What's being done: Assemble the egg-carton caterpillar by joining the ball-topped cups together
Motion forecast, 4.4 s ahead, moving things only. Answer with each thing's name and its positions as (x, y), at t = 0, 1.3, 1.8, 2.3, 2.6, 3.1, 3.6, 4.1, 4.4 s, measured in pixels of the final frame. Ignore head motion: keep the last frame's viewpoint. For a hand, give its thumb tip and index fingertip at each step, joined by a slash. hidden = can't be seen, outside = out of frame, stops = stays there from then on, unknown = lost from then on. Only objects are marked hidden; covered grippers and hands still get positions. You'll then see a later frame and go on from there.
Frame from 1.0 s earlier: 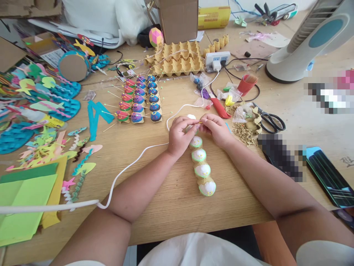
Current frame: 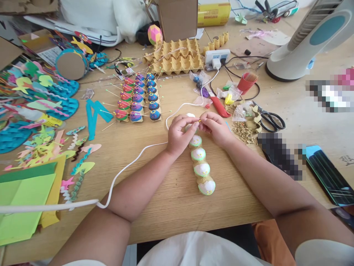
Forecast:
left hand: (197, 122)/(199, 120) (192, 118)/(196, 120) (176, 113)/(177, 113) (193, 118)/(195, 118) (195, 119)/(196, 118) (196, 121)/(197, 119) (195, 121)/(197, 119) (197, 122)/(198, 120) (196, 120)/(197, 118)

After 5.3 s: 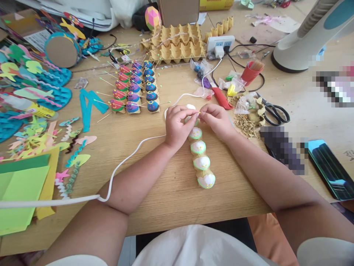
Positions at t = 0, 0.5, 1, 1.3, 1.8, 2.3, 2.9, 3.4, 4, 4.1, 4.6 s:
left hand: (196, 112)/(198, 112) (195, 112)/(197, 111) (184, 107)/(187, 103) (189, 109)/(193, 108) (194, 111)/(198, 111) (194, 111)/(196, 111) (191, 109)/(194, 109) (193, 109)/(194, 111) stops
right hand: (198, 115)/(200, 119) (199, 114)/(201, 118) (197, 113)/(201, 115) (196, 111)/(200, 112) (199, 112)/(201, 114) (194, 110)/(200, 114) (198, 113)/(199, 111) (198, 112)/(197, 114) (203, 112)/(200, 112) (206, 112)/(202, 110) (203, 110)/(203, 108)

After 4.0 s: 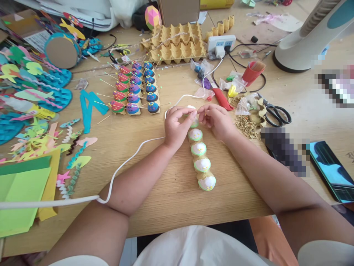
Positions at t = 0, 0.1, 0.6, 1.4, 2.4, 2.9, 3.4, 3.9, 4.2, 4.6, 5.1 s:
left hand: (194, 110)/(194, 112) (194, 110)/(194, 112) (194, 109)/(194, 111) (194, 109)/(194, 112) (194, 110)/(195, 111) (188, 105)/(191, 109) (169, 99)/(172, 101) (176, 123)/(179, 118) (178, 122)/(181, 119) (179, 120)/(181, 120) (177, 114)/(178, 115)
right hand: (203, 113)/(201, 113) (207, 113)/(203, 111) (203, 112)/(204, 109) (199, 104)/(205, 110) (193, 112)/(197, 115) (194, 109)/(199, 113) (200, 102)/(201, 111) (198, 105)/(199, 113) stops

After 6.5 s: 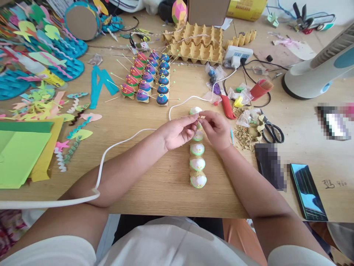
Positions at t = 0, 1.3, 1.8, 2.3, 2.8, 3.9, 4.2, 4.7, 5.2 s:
left hand: (200, 114)/(197, 116) (190, 105)/(190, 107) (192, 101)/(197, 100) (194, 102)/(198, 103) stops
right hand: (199, 120)/(196, 115) (200, 111)/(202, 113) (199, 112)/(201, 115) (198, 114)/(200, 116) (199, 116)/(199, 116) (200, 116)/(199, 115) (200, 112)/(201, 113) (198, 112)/(201, 113) (200, 109)/(202, 112)

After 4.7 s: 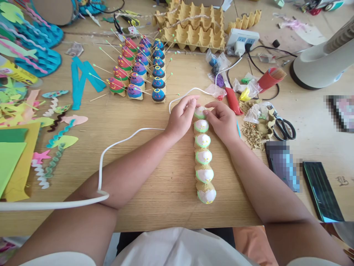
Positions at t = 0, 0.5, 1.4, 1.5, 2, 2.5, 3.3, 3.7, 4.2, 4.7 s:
small yellow clay strip: (204, 111) (207, 112) (213, 114) (213, 115) (208, 107) (222, 104) (218, 102) (214, 105) (210, 111) (205, 111)
left hand: (195, 96)/(200, 98) (195, 96)/(200, 98) (212, 116)/(209, 110) (212, 116)/(208, 112) (205, 107)/(201, 105) (195, 103)/(197, 96) (190, 96)/(193, 94) (197, 102)/(200, 98) (211, 114)/(208, 109) (205, 107)/(202, 108)
right hand: (201, 108)/(204, 109) (204, 105)/(205, 108) (232, 86)/(209, 83) (234, 88)/(208, 85) (214, 106)/(206, 103) (223, 93)/(222, 106) (221, 98)/(216, 108) (213, 99)/(212, 109) (214, 106)/(208, 119) (205, 114)/(207, 106)

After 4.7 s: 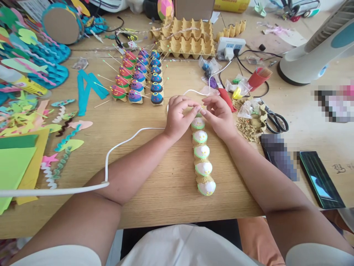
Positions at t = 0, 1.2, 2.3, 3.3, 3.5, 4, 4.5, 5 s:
right hand: (199, 110)/(201, 105) (206, 101)/(209, 106) (207, 103)/(206, 110) (208, 101)/(204, 115) (208, 101)/(202, 115) (209, 101)/(204, 119) (204, 105)/(204, 114) (206, 104)/(205, 114)

